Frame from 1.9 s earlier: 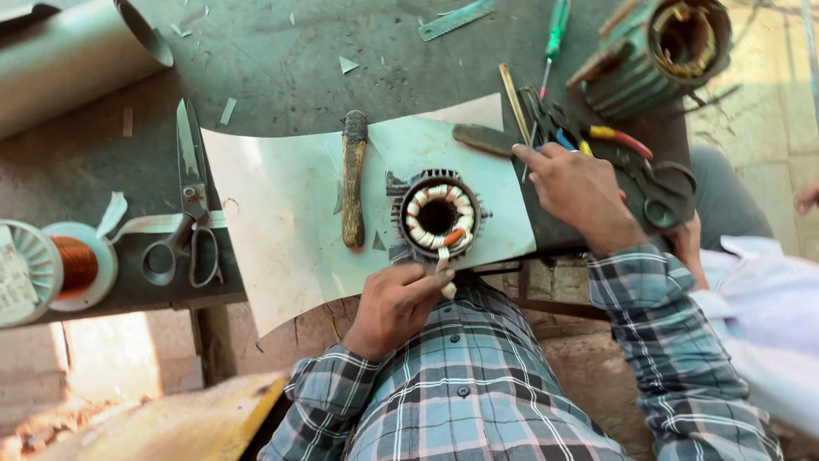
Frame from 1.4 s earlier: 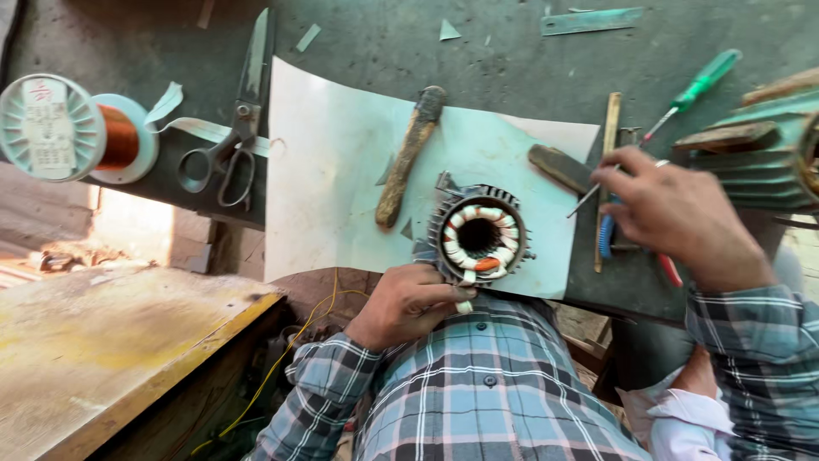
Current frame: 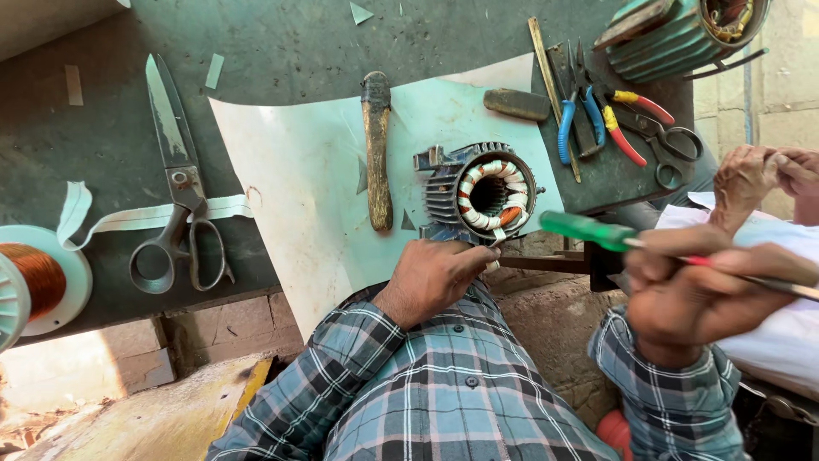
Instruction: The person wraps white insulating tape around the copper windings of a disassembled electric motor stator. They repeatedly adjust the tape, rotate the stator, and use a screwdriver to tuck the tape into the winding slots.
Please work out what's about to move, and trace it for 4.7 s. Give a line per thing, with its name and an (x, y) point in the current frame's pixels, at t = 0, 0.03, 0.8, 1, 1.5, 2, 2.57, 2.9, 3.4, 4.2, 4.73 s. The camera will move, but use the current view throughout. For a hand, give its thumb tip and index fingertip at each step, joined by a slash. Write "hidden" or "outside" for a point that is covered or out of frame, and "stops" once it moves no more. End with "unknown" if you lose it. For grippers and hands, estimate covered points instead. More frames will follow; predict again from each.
electric motor stator: (484, 195) (483, 194) (483, 198) (481, 197) (480, 193) (479, 193) (483, 193) (484, 189) (492, 187) (504, 198) (515, 197)
white insulating tape strip: (498, 243) (497, 244) (497, 244) (496, 244) (497, 239) (498, 238) (502, 239) (502, 235) (508, 234) (526, 258) (533, 210)
green-handled screwdriver: (672, 254) (677, 256) (676, 255) (661, 243) (656, 260) (600, 276) (599, 270) (594, 272) (615, 243) (555, 54) (555, 54)
left hand: (488, 269)/(493, 257) (488, 269)/(493, 257) (488, 271)/(493, 258) (487, 270)/(492, 258) (478, 262)/(490, 255) (490, 270)/(491, 258) (490, 268)/(494, 254) (487, 266)/(494, 256) (496, 262)/(497, 256) (542, 292)/(548, 276) (518, 241)/(511, 211)
right hand: (727, 279)/(731, 260) (726, 275)/(732, 257) (707, 259)/(712, 243) (661, 271)/(661, 247) (579, 351)/(599, 326) (562, 306)/(565, 301) (592, 335)/(599, 322) (620, 336)/(603, 326) (648, 269)/(662, 267) (554, 245)/(544, 238) (531, 195)/(523, 194)

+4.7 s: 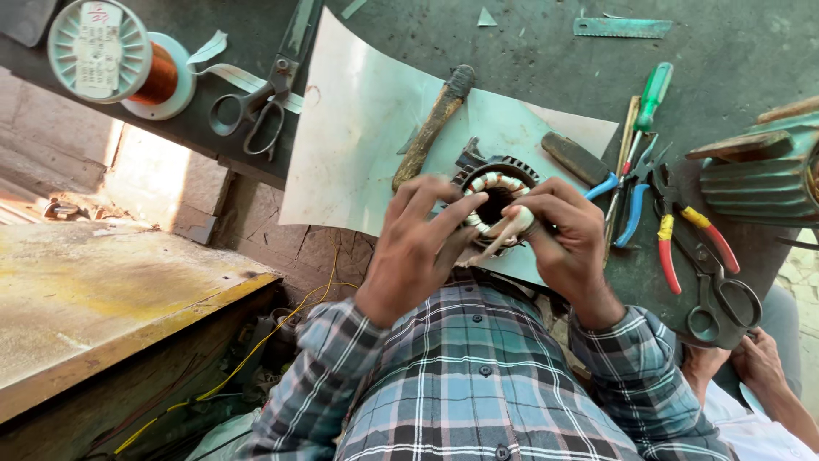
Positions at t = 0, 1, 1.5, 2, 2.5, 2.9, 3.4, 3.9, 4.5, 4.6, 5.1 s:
electric motor stator: (494, 201) (486, 209) (467, 199) (477, 195) (478, 181) (486, 197) (489, 196) (467, 211) stops
white insulating tape strip: (509, 230) (668, 255) (582, 273) (533, 195) (574, 161) (565, 168) (573, 165) (551, 194) stops
left hand: (478, 241)/(484, 209) (490, 241)/(481, 234) (477, 242)/(469, 235) (480, 240)/(473, 229) (486, 221)/(486, 212) (484, 225)/(490, 221) (487, 227)/(493, 223) (480, 255)/(462, 257) (478, 271)/(454, 270) (480, 272)/(455, 269) (483, 265)/(462, 265)
right hand: (515, 216)/(508, 211) outside (730, 372)/(711, 309) (575, 195)/(582, 188) (562, 221)/(562, 200) (521, 222)/(523, 202) (564, 224)/(574, 213) (545, 274)/(538, 244) (527, 276)/(522, 241) (526, 274)/(521, 238) (530, 278)/(514, 247)

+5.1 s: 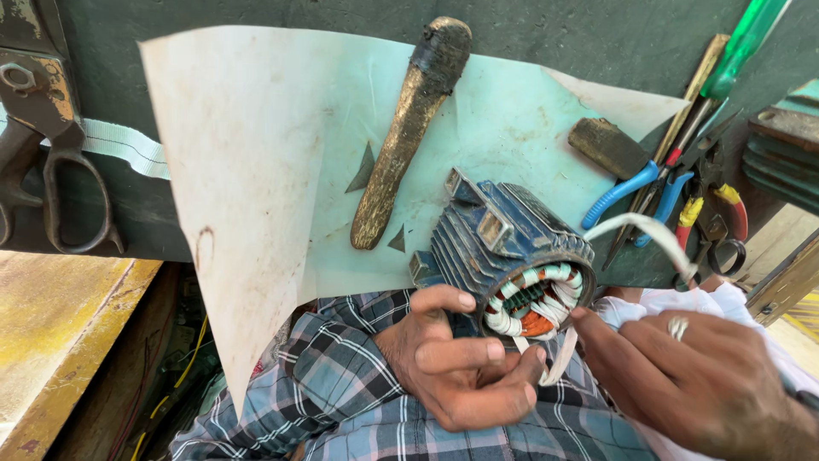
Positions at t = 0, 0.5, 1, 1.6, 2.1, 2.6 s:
electric motor stator: (512, 262) (512, 258) (535, 277) (536, 283) (540, 274) (539, 271)
white insulating tape strip: (640, 223) (553, 343) (562, 324) (566, 323) (593, 275) (603, 292)
left hand: (543, 350)/(532, 394) (524, 336)/(532, 336) (537, 328)/(531, 318) (546, 328)/(537, 314) (545, 315)/(539, 307) (543, 320)/(539, 308)
right hand: (596, 346)/(578, 311) (541, 307)/(521, 289) (607, 345)/(572, 319) (606, 374)/(611, 354) outside outside

